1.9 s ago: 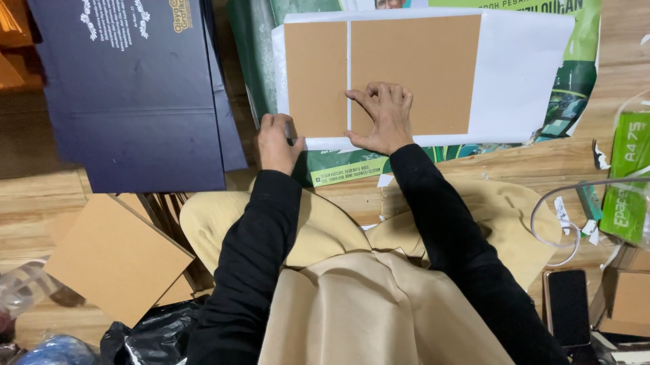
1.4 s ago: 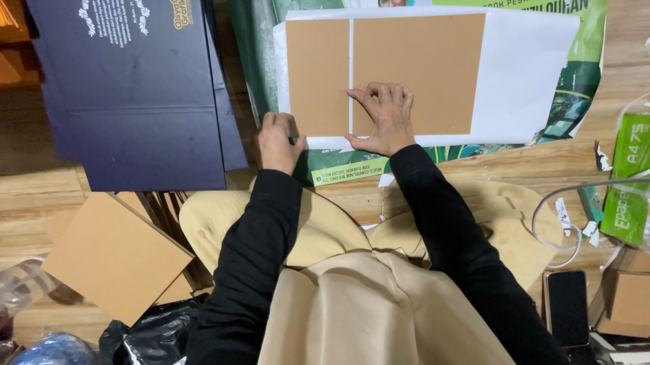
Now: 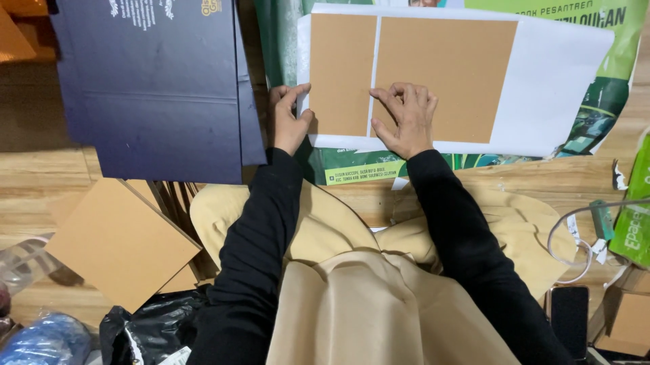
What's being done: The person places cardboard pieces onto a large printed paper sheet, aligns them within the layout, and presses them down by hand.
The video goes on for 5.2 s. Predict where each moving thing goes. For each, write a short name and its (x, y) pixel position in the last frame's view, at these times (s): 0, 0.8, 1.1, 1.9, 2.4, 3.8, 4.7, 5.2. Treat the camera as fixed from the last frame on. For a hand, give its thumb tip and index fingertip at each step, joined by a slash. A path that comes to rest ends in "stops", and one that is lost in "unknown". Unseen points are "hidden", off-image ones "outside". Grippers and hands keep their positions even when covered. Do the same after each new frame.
left hand: (308, 110)/(307, 88) (308, 112)/(307, 89) (308, 113)/(307, 89) (303, 109)/(308, 87) (294, 45)/(304, 17) (298, 47)/(316, 26) (295, 77)/(299, 52) (309, 116)/(310, 86)

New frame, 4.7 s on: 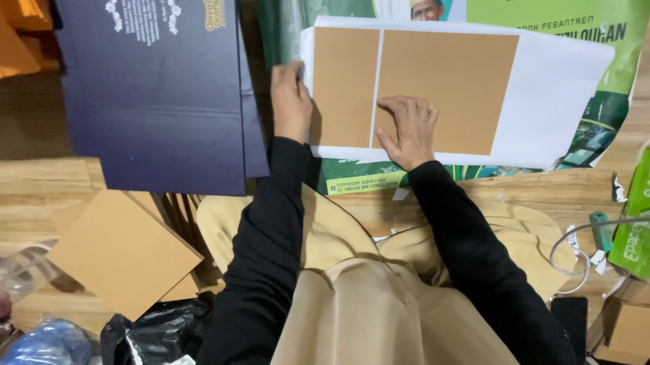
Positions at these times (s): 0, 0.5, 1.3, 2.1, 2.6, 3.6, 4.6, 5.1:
narrow brown cardboard panel: (343, 88) (346, 102) (350, 102) (394, 114) stops
left hand: (296, 85)/(300, 61) (310, 124)/(312, 94) (319, 140)/(311, 93) (374, 129)/(381, 90) (377, 136)/(383, 89) (374, 145)/(383, 88) stops
right hand: (377, 130)/(377, 105) (377, 134)/(378, 106) (374, 126)/(376, 102) (505, 133)/(505, 124) (496, 129)/(502, 127) stops

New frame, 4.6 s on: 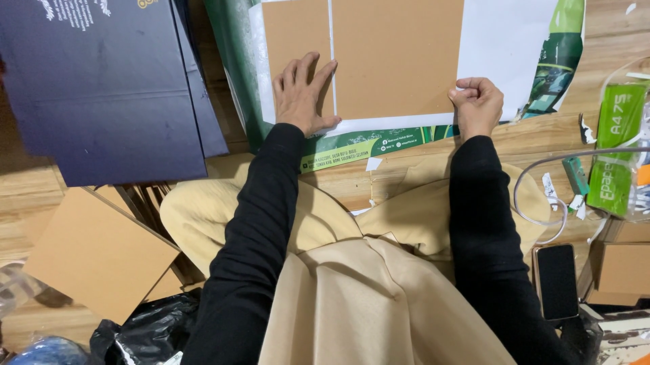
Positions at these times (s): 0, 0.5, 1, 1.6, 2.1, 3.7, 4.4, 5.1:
narrow brown cardboard panel: hidden hidden hidden hidden hidden outside (639, 168) (596, 53)
left hand: (337, 122)/(333, 64) (338, 122)/(332, 64) (337, 122)/(333, 64) (337, 122)/(334, 64) (337, 121)/(333, 64) (354, 129)/(340, 131) (361, 131)/(355, 128) outside
right hand: (453, 94)/(459, 85) (453, 94)/(459, 85) (454, 92)/(459, 86) (451, 94)/(458, 87) (450, 91)/(457, 85) outside outside (632, 102)/(601, 51)

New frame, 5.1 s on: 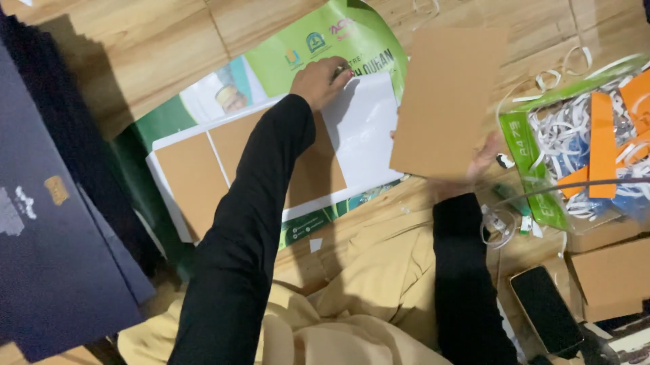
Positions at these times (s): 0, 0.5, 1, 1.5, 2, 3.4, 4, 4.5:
narrow brown cardboard panel: (447, 103) (382, 132) (391, 135) (347, 206) (377, 227) (362, 124) stops
left hand: (349, 71)/(345, 68) (344, 69)/(344, 75) (329, 79)/(340, 80) (333, 87)/(340, 79) (336, 86)/(341, 68) (343, 156)/(325, 118) (346, 162)/(329, 119) (349, 162)/(330, 118)
right hand: (485, 134)/(454, 99) (401, 140)/(398, 121) (433, 135)/(411, 128) (373, 167)/(329, 174) (356, 158)/(346, 189) (384, 99)/(384, 91) (380, 98)/(384, 90) (378, 108)/(384, 89)

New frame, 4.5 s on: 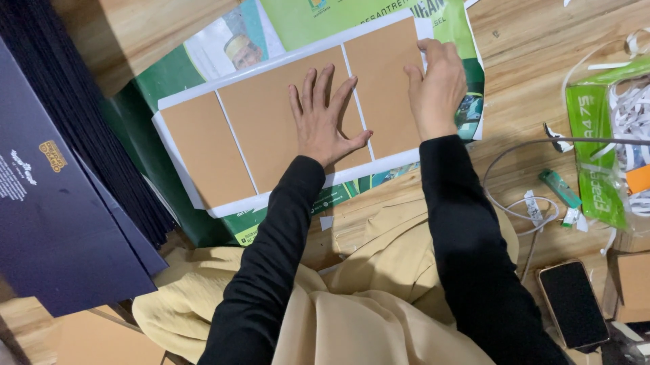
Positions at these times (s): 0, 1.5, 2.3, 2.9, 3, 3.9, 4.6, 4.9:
narrow brown cardboard panel: (391, 87) (394, 86) (395, 88) (396, 88) (395, 89) (403, 91) stops
left hand: (371, 131)/(354, 79) (375, 131)/(357, 80) (375, 130)/(358, 80) (374, 131)/(359, 80) (375, 131)/(359, 80) (346, 80)/(338, 51) (348, 79)/(345, 54) (348, 80)/(346, 55)
right hand: (411, 68)/(421, 45) (422, 94)/(429, 70) (421, 92)/(431, 69) (434, 91)/(426, 71) (429, 93)/(426, 71) (381, 78)/(371, 67) (384, 77)/(369, 59) (382, 77)/(369, 59)

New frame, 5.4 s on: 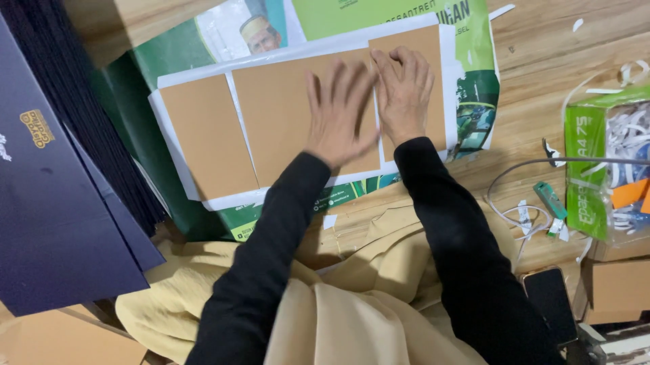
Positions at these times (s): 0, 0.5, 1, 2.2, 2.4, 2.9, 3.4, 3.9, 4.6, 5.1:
wide brown cardboard panel: (307, 120) (310, 117) (310, 114) (310, 118) (309, 118) (312, 114) (311, 115) (312, 115) (316, 115) (319, 116)
left hand: (379, 123)/(371, 71) (373, 171)/(374, 120) (372, 163)/(373, 117) (369, 166)/(374, 121) (369, 166)/(374, 122) (367, 164)/(375, 119) (366, 164)/(374, 120) (366, 164)/(375, 119) (371, 162)/(374, 121) (374, 161)/(375, 120)

